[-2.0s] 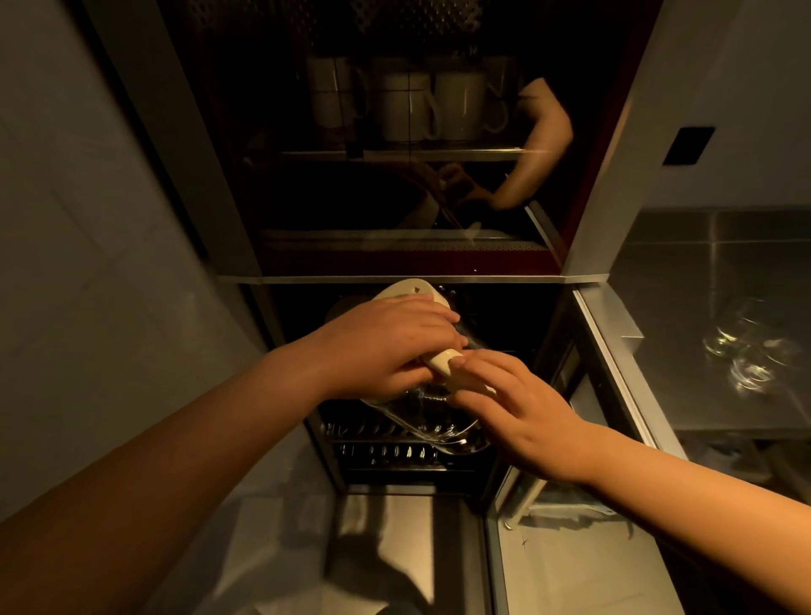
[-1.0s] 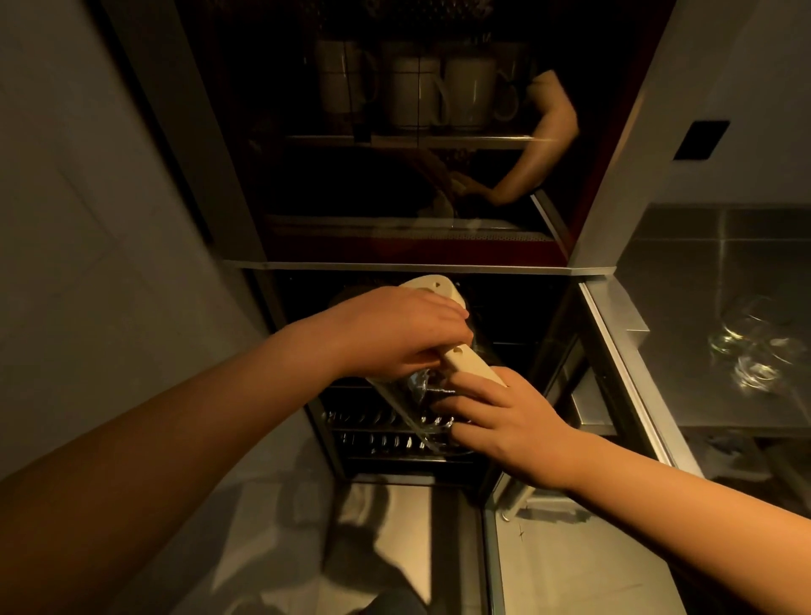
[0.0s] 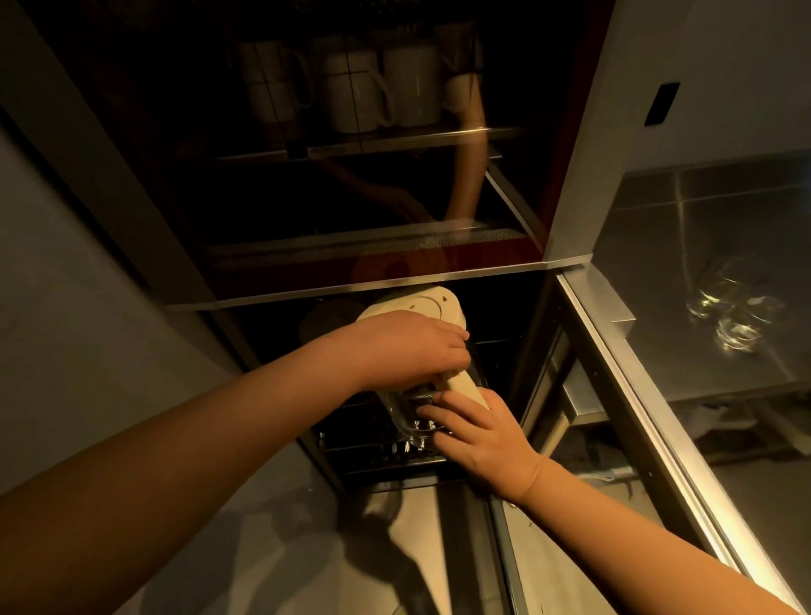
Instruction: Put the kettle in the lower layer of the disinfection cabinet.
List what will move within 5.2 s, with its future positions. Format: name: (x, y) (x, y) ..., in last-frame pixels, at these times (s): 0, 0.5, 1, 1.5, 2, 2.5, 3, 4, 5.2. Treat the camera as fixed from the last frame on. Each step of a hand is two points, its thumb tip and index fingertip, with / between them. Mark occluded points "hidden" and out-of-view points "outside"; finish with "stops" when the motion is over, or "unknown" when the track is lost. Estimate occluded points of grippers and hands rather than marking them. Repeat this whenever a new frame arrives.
glass kettle with cream lid and handle: (422, 359) (430, 341) (436, 326) (438, 319) (439, 319) (440, 316) (438, 312) (439, 303) (441, 305)

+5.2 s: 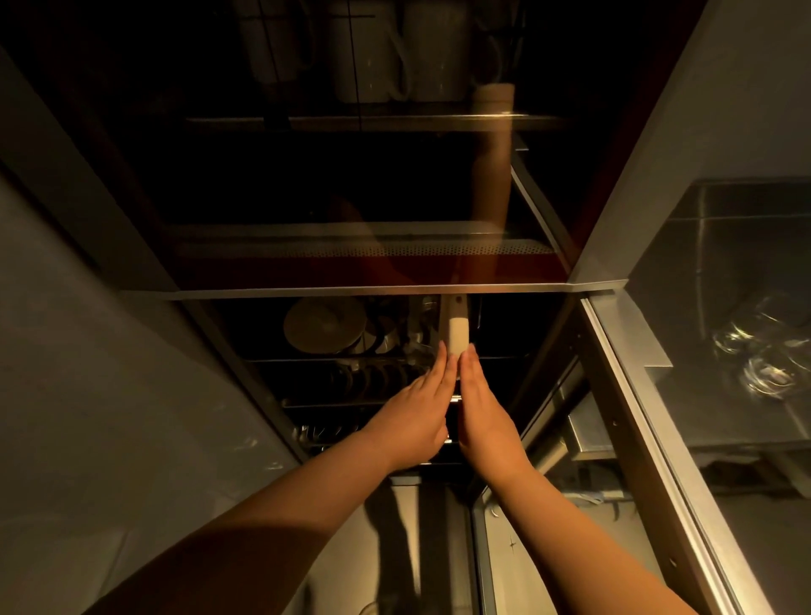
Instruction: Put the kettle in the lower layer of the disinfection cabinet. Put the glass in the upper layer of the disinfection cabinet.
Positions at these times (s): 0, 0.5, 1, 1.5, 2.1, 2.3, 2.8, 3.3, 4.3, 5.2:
glass kettle with cream lid and handle: (442, 325) (443, 323) (440, 319) (437, 317) (445, 314) (447, 313) (448, 305) (448, 305) hidden hidden
left hand: (448, 413)/(455, 348) (440, 407)/(449, 348) (441, 399)/(445, 341) (439, 391)/(447, 338) (445, 380)/(455, 333) (448, 379)/(456, 333) (454, 380)/(458, 316) (606, 376)/(631, 290) (789, 347)/outside (754, 329)/(781, 317)
right hand: (454, 424)/(466, 349) (457, 429)/(455, 357) (449, 421)/(447, 349) (447, 403)/(447, 343) (460, 397)/(454, 342) (461, 394)/(454, 343) (462, 394)/(454, 326) (597, 396)/(639, 297) (802, 392)/outside (782, 389)/(784, 367)

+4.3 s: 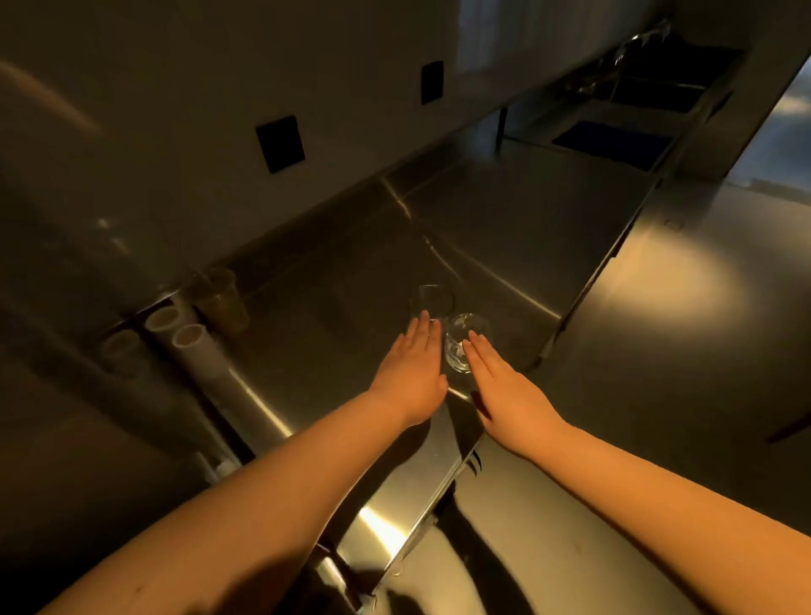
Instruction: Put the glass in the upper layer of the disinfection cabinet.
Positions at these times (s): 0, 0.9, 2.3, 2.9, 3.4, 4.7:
clear drinking glass: (432, 307) (427, 321) (453, 304) (464, 335) (462, 347) (466, 348)
clear drinking glass: (466, 342) (466, 350) (457, 369) (459, 369) (456, 376) (462, 372)
left hand: (444, 367)/(437, 311) (426, 340)/(436, 316) (451, 316)/(466, 299) (463, 347)/(476, 334) (455, 359)/(468, 343) (443, 377)/(428, 316)
right hand: (474, 396)/(465, 333) (471, 376)/(462, 355) (478, 393)/(457, 355) (479, 376)/(480, 330) (476, 392)/(454, 346) (437, 373)/(492, 324)

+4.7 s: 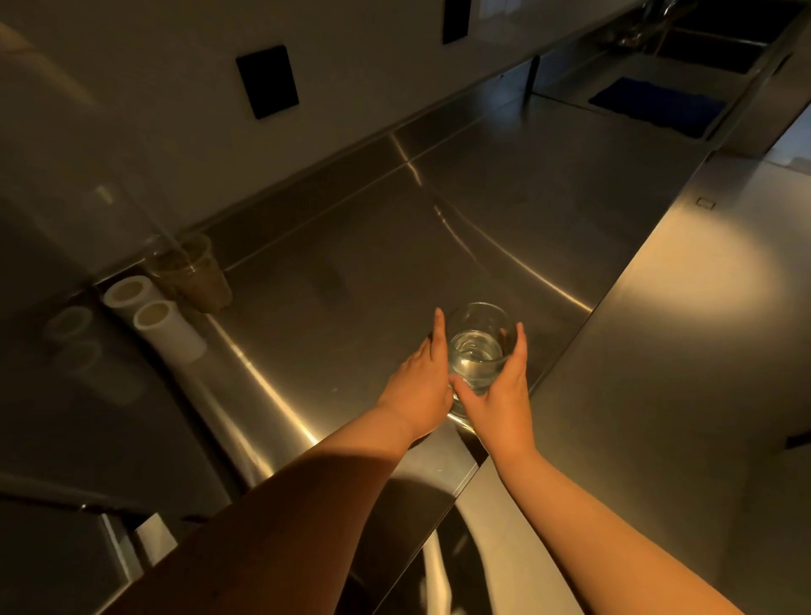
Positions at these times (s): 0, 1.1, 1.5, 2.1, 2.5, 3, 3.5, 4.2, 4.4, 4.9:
clear drinking glass: (479, 340) (477, 338) (478, 338) (487, 321) (515, 259) (503, 223) (364, 240) hidden hidden hidden
clear drinking glass: (474, 370) (470, 368) (470, 369) (473, 354) (488, 306) (463, 302) (345, 394) hidden hidden hidden
left hand: (453, 381)/(439, 306) (439, 384)/(440, 313) (429, 387)/(437, 321) (438, 364)/(410, 308) (393, 296)/(438, 298) (443, 258)/(500, 246) (334, 294)/(430, 275) unknown
right hand: (446, 375)/(517, 321) (433, 363)/(499, 323) (433, 365)/(491, 325) (442, 354)/(499, 308) (456, 314)/(516, 249) (419, 323)/(486, 197) (217, 496)/(316, 193) unknown

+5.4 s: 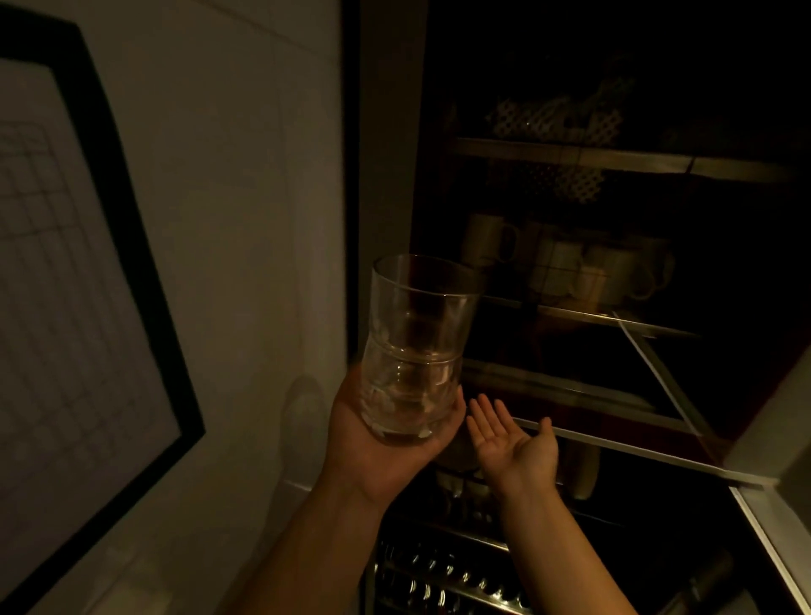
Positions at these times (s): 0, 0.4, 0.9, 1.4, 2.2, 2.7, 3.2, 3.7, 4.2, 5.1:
clear drinking glass: (419, 327) (416, 331) (399, 345) (389, 353) (350, 400) (310, 472) (247, 485) (246, 446) (225, 443) (148, 510)
clear drinking glass: (408, 394) (409, 397) (392, 413) (380, 423) (348, 488) (312, 590) outside (241, 559) (218, 552) outside
upper cabinet door with dark glass panel: (577, 222) (577, 222) (577, 222) (577, 222) (577, 222) (577, 222) (577, 222) (585, 231) (592, 224) (637, 223)
left hand: (385, 354)/(431, 350) (384, 358)/(432, 352) (371, 373)/(414, 367) (354, 386)/(402, 371) (310, 443)/(363, 419) (257, 533)/(333, 511) (173, 567)/(276, 489) (173, 517)/(269, 448) (154, 496)/(246, 442) (76, 612)/(194, 532)
right hand: (537, 411)/(487, 403) (527, 418)/(492, 423) (524, 410)/(486, 408) (513, 387)/(488, 407) (510, 420)/(485, 444) (440, 474)/(430, 412) (320, 474)/(264, 403) (314, 506)/(289, 422) (327, 534)/(305, 456) outside/(302, 576)

